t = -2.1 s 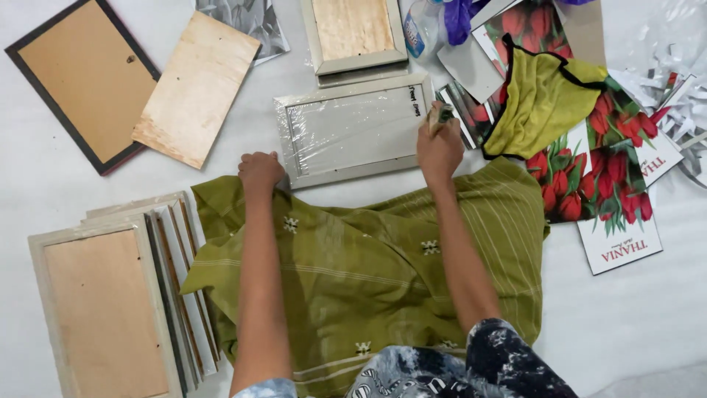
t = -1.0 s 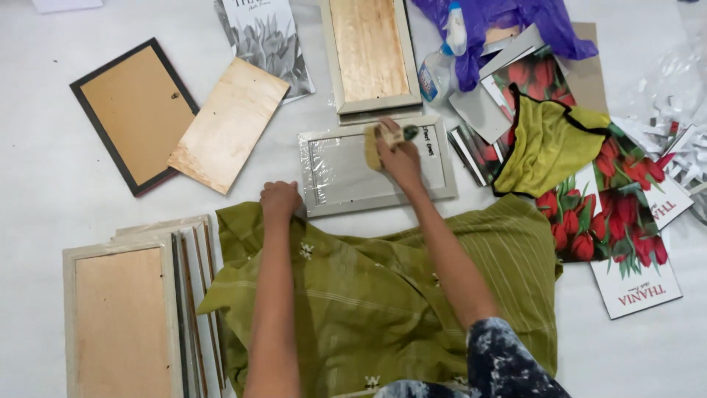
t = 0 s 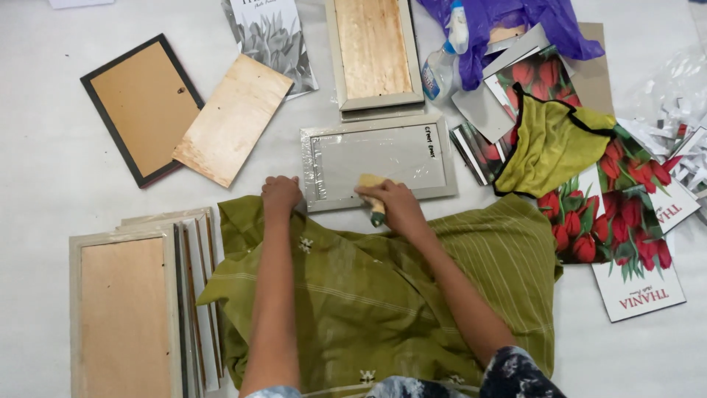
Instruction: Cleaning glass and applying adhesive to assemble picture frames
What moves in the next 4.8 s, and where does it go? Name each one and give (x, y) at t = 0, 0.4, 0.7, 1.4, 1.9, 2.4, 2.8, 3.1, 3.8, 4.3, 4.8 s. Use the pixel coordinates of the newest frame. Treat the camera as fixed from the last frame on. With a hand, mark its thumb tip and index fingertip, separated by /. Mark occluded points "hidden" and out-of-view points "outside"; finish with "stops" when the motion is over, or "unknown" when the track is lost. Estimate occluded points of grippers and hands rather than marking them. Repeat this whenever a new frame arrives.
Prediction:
paintbrush with green-tipped wooden handle: (373, 197) (420, 176) (363, 159) (304, 148) (402, 163) (412, 143) (317, 184) (402, 184) (465, 171) (461, 177) (460, 176)
left hand: (295, 177)/(281, 186) (299, 177)/(284, 185) (299, 179)/(285, 188) (298, 176)/(286, 187) (288, 169)/(289, 194) (267, 162)/(289, 181) (270, 160)/(292, 183) (271, 162)/(291, 185) (271, 162)/(290, 185) (292, 154)/(298, 163) (405, 163)/(402, 145)
right hand: (382, 212)/(358, 192) (405, 176)/(408, 162) (366, 171)/(355, 145) (309, 158)/(292, 140) (387, 160)/(390, 143) (398, 141)/(409, 125) (307, 186)/(306, 167) (386, 183)/(391, 160) (459, 162)/(477, 158) (446, 163)/(463, 156) (445, 162)/(463, 155)

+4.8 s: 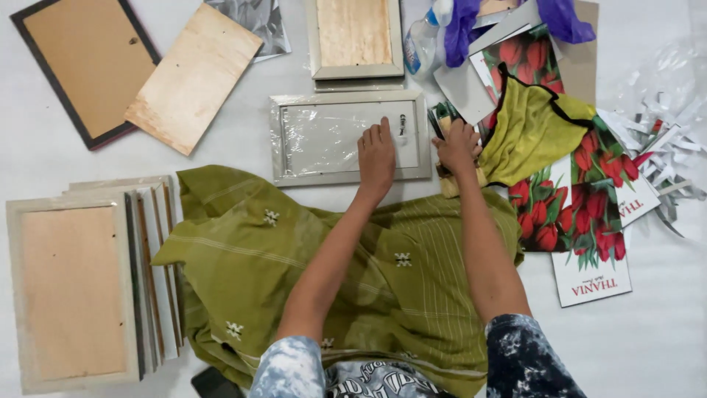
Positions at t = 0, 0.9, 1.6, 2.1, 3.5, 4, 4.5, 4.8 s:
clear plastic sheet with black handwriting: (346, 137) (210, 143) stops
left hand: (387, 138)/(384, 118) (199, 116)/(185, 96) (418, 174)/(404, 130) (403, 150)/(412, 149) (400, 158)/(419, 158) (398, 175)/(402, 134) (345, 165)/(312, 131) (343, 153)/(300, 122)

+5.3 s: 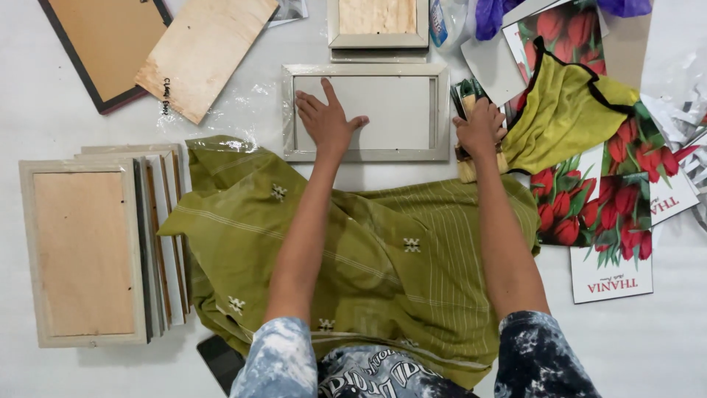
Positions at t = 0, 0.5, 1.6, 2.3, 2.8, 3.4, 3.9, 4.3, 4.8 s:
paintbrush with green-tipped wooden handle: (472, 133) (471, 132) (482, 142) (493, 142) (464, 91) (419, 80) (426, 105) (419, 99) (387, 112)
red tulip print card with grey back: (362, 113) (367, 113) (288, 76) (250, 6) (238, 16) stops
grey picture frame with glass pane: (366, 113) (366, 113) (366, 113) (366, 113) (357, 108) (345, 106) (341, 106) stops
left hand: (366, 120)/(321, 79) (366, 118)/(326, 78) (260, 84)/(297, 77) (255, 40)/(215, 19) (290, 72)/(276, 69) (280, 65)/(271, 63) stops
right hand: (455, 116)/(475, 109) (454, 116)/(474, 111) (466, 126)/(486, 117) (486, 126)/(503, 118) (474, 81)/(486, 74) (419, 71)/(429, 66) (421, 109)/(419, 97) (413, 97)/(410, 89) (377, 122)/(377, 113)

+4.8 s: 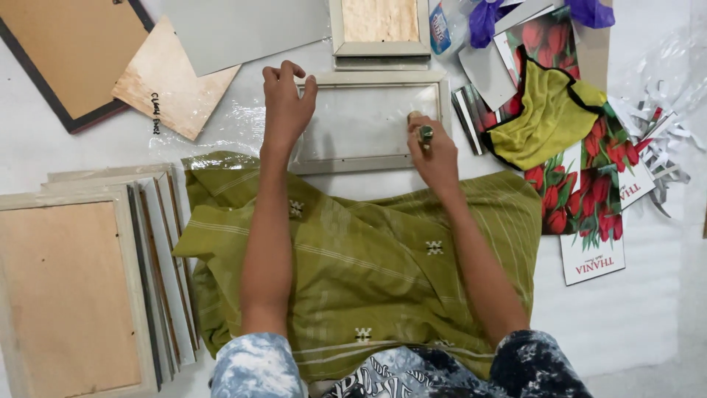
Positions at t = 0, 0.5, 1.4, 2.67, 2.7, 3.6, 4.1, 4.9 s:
paintbrush with green-tipped wooden handle: (421, 128) (369, 135) (334, 114) (440, 111) (443, 111) (447, 114) (443, 120) (369, 134)
right hand: (411, 138)/(410, 128) (361, 137)/(358, 131) (339, 113)/(340, 105) (451, 104)/(447, 108) (456, 103)/(453, 107) (447, 119)/(446, 111) (435, 118)/(440, 117) (368, 134)/(379, 131)

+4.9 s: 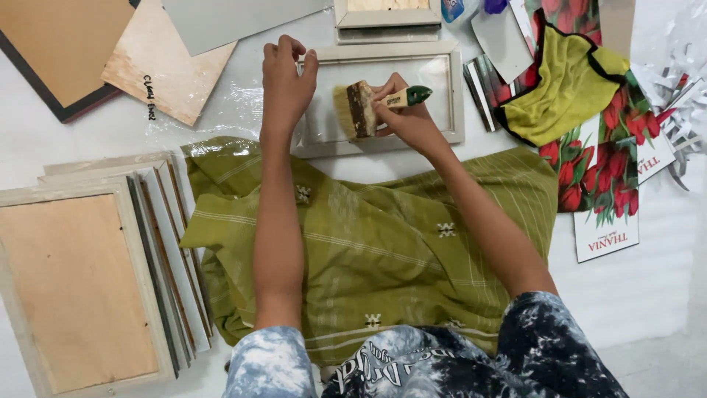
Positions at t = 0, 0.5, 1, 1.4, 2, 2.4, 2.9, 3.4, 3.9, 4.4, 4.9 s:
paintbrush with green-tipped wooden handle: (373, 106) (398, 104) (354, 114) (347, 118) (343, 92) (378, 87) (402, 95) (454, 95) (487, 80) (476, 79) (474, 110)
right hand: (372, 106)/(384, 103) (406, 103)/(410, 101) (360, 112)/(367, 109) (355, 123)/(361, 119) (350, 91)/(357, 87) (385, 85)/(384, 80) (412, 92)/(419, 92) (464, 98)/(471, 101) (480, 70)/(483, 74) (461, 79)/(475, 87) (469, 125)/(467, 119)

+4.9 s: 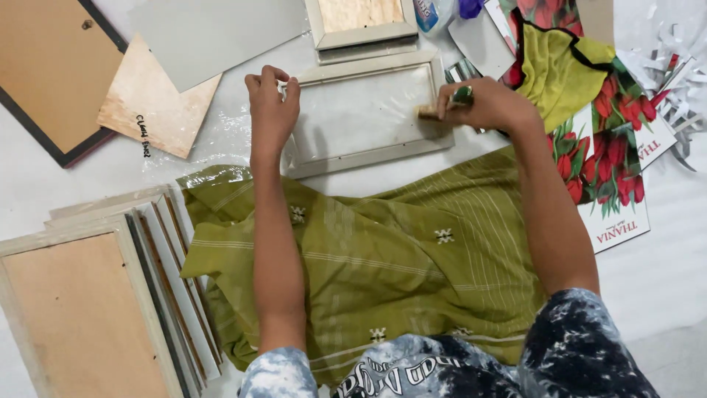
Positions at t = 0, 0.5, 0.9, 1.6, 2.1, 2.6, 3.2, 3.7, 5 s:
paintbrush with green-tipped wooden handle: (442, 108) (439, 112) (387, 128) (303, 134) (314, 116) (398, 130) (480, 103) (475, 134) (475, 134)
red tulip print card with grey back: (221, 33) (221, 33) (221, 33) (221, 33) (221, 33) (221, 33) (221, 33) (221, 33) outside
grey picture frame with glass pane: (367, 114) (365, 114) (360, 115) (355, 117) (356, 120) (364, 127) (364, 129) (352, 130) (342, 120)
left hand: (294, 82)/(286, 79) (292, 83)/(286, 83) (290, 82)/(282, 78) (284, 82)/(274, 78) (285, 82)/(276, 78) (285, 81)/(279, 82) (291, 88)/(284, 87) (253, 80)/(243, 70) (163, 84)/(167, 85)
right hand: (446, 124)/(444, 118) (445, 120)/(438, 119) (411, 131)/(394, 130) (317, 138)/(309, 137) (323, 114)/(327, 108) (392, 111)/(397, 127) (478, 112)/(493, 100) (289, 122)/(287, 97) outside

